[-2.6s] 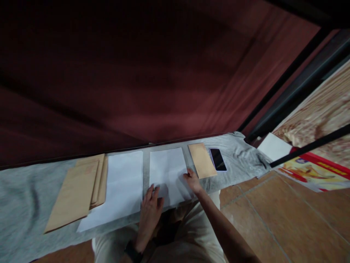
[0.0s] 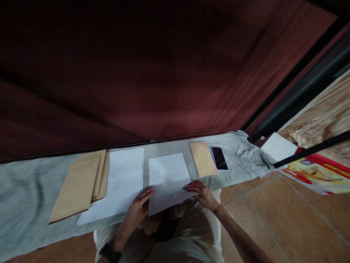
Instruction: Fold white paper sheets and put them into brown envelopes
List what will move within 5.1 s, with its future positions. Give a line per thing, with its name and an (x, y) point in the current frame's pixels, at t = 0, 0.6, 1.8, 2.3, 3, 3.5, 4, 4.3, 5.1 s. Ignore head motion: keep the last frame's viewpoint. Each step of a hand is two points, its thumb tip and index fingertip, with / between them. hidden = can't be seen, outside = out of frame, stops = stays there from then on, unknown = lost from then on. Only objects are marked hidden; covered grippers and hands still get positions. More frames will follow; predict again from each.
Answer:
white paper sheet: (170, 180) (169, 176) (167, 169) stops
left hand: (146, 205)/(156, 193) (153, 195)/(156, 196) (152, 173)/(148, 174) (152, 171)/(148, 173) (160, 169)/(158, 164) (167, 172)/(167, 162) (163, 170)/(161, 161) (159, 170)/(154, 161) (165, 169)/(163, 160)
right hand: (191, 195)/(185, 191) (189, 183)/(187, 186) (184, 166)/(186, 166) (183, 163)/(184, 160) (171, 172)/(172, 163) (166, 167)/(164, 160) (167, 167)/(167, 159) (174, 166)/(176, 157) (175, 165)/(177, 157)

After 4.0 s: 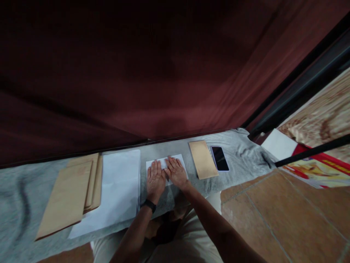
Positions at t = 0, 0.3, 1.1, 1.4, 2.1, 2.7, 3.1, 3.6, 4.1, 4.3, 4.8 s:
left hand: (161, 173)/(159, 163) (157, 173)/(152, 164) (164, 172)/(161, 162) (162, 173)/(162, 163) (160, 174)/(154, 164) (158, 175)/(152, 165) (170, 188)/(167, 176) (168, 196)/(158, 182) (166, 188)/(163, 175) (171, 178)/(167, 168) (163, 180)/(155, 169)
right hand: (166, 170)/(166, 161) (173, 168)/(174, 158) (174, 167)/(175, 158) (164, 171)/(163, 162) (176, 169)/(178, 159) (170, 176)/(170, 166) (168, 187)/(166, 175) (178, 186)/(179, 173) (177, 181)/(176, 170) (171, 178)/(168, 169) (178, 175)/(179, 164)

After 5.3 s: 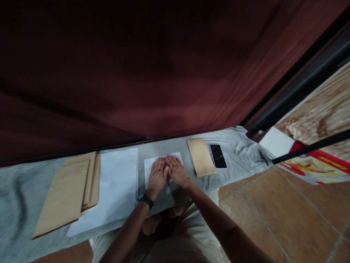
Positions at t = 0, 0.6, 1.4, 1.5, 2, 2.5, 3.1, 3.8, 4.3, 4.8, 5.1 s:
white paper sheet: (164, 169) (164, 169) (164, 169) (164, 169) (164, 169) (164, 169) (165, 169) (165, 168) (164, 169) (165, 167) (169, 155)
left hand: (167, 169)/(163, 160) (161, 168)/(156, 159) (169, 186)/(166, 173) (169, 186)/(164, 174) (162, 190)/(153, 177) (168, 178)/(163, 167) (163, 177)/(159, 165) (160, 170)/(157, 160) (153, 181)/(146, 172) (154, 175)/(151, 169) (151, 169)/(151, 165)
right hand: (168, 167)/(166, 159) (172, 165)/(174, 156) (169, 184)/(166, 173) (170, 183)/(168, 172) (180, 180)/(181, 169) (170, 176)/(167, 167) (174, 170)/(173, 161) (172, 166)/(173, 156) (176, 167)/(179, 158) (163, 184)/(166, 165) (177, 165)/(172, 159)

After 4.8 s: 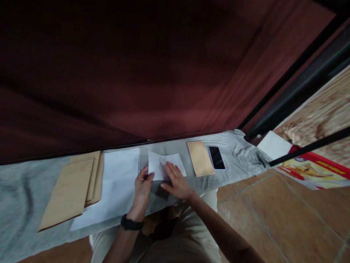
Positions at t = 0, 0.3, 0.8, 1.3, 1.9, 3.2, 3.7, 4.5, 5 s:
white paper sheet: (166, 166) (170, 154) (168, 167) (164, 170) stops
left hand: (155, 173)/(152, 168) (153, 166)/(152, 164) (157, 177)/(154, 171) (151, 176)/(148, 167) (172, 186)/(169, 172) (165, 195)/(159, 179) (170, 178)/(166, 166) (164, 173)/(161, 163) (166, 170)/(162, 161)
right hand: (163, 183)/(166, 165) (177, 163)/(172, 158) (185, 168)/(185, 166) (178, 177)/(175, 168) (168, 187)/(164, 174) (167, 179)/(165, 170) (168, 179)/(165, 168) (174, 170)/(173, 162) (168, 169)/(166, 160)

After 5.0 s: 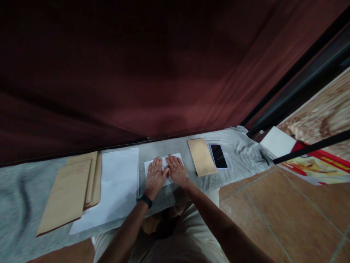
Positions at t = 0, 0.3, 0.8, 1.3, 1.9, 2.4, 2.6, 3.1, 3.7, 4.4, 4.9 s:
white paper sheet: (165, 169) (165, 170) (165, 170) (165, 170) (166, 170) (166, 168) (172, 150) (164, 172) (165, 181) stops
left hand: (166, 170)/(162, 160) (161, 172)/(156, 161) (158, 176)/(151, 165) (161, 188)/(160, 175) (166, 161)/(164, 156) (165, 155)/(162, 158) (163, 148)/(160, 149) (152, 182)/(157, 180) (175, 179)/(177, 169) (158, 183)/(159, 173) (154, 199)/(156, 196)
right hand: (168, 168)/(166, 159) (174, 166)/(175, 157) (181, 170)/(182, 160) (177, 185)/(176, 174) (181, 182)/(181, 171) (184, 176)/(188, 165) (187, 164)/(189, 155) (180, 181)/(174, 178) (177, 200)/(170, 195) (179, 200)/(172, 192) (180, 197)/(174, 193)

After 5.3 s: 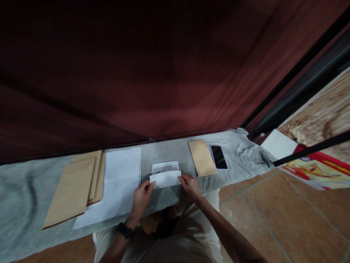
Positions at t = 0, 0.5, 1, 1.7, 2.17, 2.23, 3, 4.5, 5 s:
left hand: (154, 183)/(154, 186) (154, 173)/(154, 176) (155, 172)/(153, 173) (159, 171)/(156, 168) (168, 178)/(163, 167) (166, 178)/(161, 167) (159, 180)/(156, 169) (162, 185)/(160, 173) (165, 187)/(161, 175)
right hand: (179, 178)/(178, 182) (177, 169)/(178, 173) (178, 168)/(179, 166) (167, 178)/(168, 168) (170, 177)/(170, 167) (171, 177)/(171, 167) (164, 178)/(164, 168) (165, 184)/(164, 173) (177, 184)/(176, 172)

